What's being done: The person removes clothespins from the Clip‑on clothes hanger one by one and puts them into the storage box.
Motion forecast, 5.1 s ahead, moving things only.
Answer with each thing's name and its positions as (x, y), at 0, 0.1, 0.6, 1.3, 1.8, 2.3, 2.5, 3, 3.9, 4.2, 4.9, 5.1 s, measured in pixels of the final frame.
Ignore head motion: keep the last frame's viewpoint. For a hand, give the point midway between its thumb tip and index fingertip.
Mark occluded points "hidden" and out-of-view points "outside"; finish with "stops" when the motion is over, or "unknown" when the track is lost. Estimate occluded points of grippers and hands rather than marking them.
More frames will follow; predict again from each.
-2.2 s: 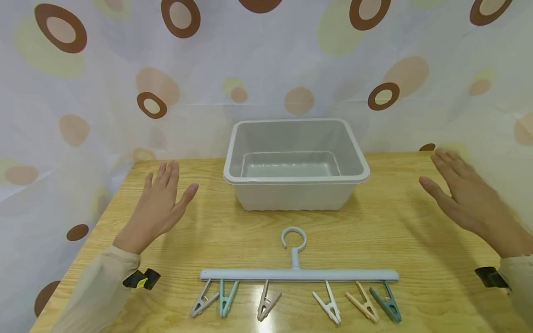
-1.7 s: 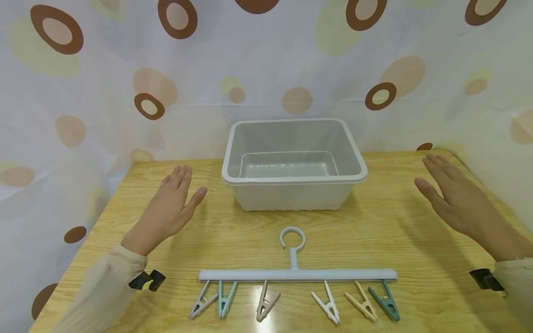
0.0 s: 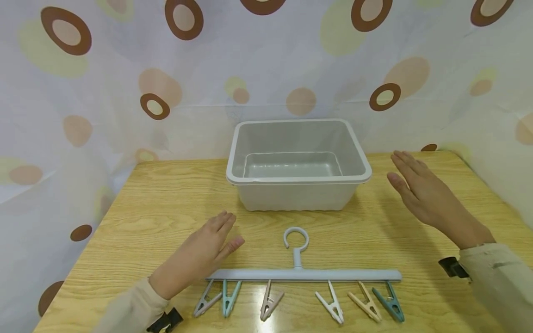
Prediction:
pale blue clip-on clothes hanger: (299, 275) (299, 275) (299, 275) (299, 275) (299, 275) (299, 275) (299, 275) (298, 275) (293, 272) (295, 270) (291, 255) (289, 248)
dark teal clothespin: (391, 304) (391, 304) (391, 304) (391, 304) (391, 304) (391, 304) (391, 304) (391, 304) (390, 306) (391, 309) (391, 296) (392, 285)
beige clothespin: (367, 304) (367, 304) (367, 304) (367, 304) (367, 304) (367, 304) (367, 304) (367, 304) (364, 304) (365, 306) (363, 291) (363, 281)
left hand: (246, 225) (248, 228) (263, 242) (276, 257) (276, 262) (274, 265) (274, 266) (273, 273) (273, 267) (276, 266) (273, 249) (268, 239)
right hand: (393, 166) (392, 165) (373, 159) (364, 157) (361, 156) (357, 149) (358, 148) unknown

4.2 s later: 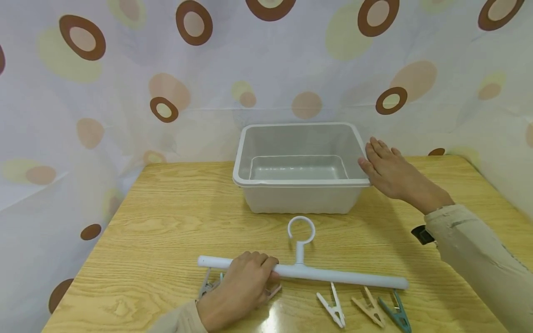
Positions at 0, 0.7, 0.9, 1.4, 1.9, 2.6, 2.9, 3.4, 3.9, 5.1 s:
pale blue clip-on clothes hanger: (300, 272) (297, 257) (294, 250) (292, 232) (295, 219) (291, 193) (295, 191) (291, 183) (294, 183) (298, 192)
dark teal clothespin: (397, 314) (398, 300) (398, 288) (397, 267) (404, 251) (409, 209) (409, 214) (404, 209) (412, 197) (433, 201)
beige clothespin: (371, 310) (369, 294) (369, 284) (369, 263) (374, 248) (378, 211) (376, 214) (375, 210) (368, 204) (373, 220)
left hand: (281, 268) (278, 250) (273, 241) (274, 225) (275, 212) (273, 197) (278, 189) (271, 181) (275, 183) (281, 187)

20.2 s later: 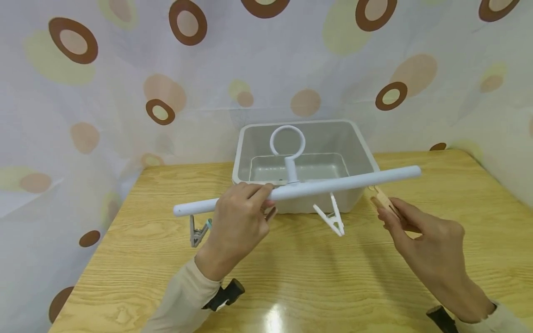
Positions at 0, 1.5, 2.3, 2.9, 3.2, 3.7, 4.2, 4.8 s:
pale blue clip-on clothes hanger: (294, 190) (295, 197) (293, 194) (293, 196) (294, 196) (295, 197) stops
beige clothespin: (383, 201) (393, 209) (401, 161) (391, 153) (387, 151) (380, 146) (360, 146) (340, 140)
right hand: (383, 205) (403, 213) (407, 168) (394, 157) (391, 155) (384, 151) (364, 152) (342, 144)

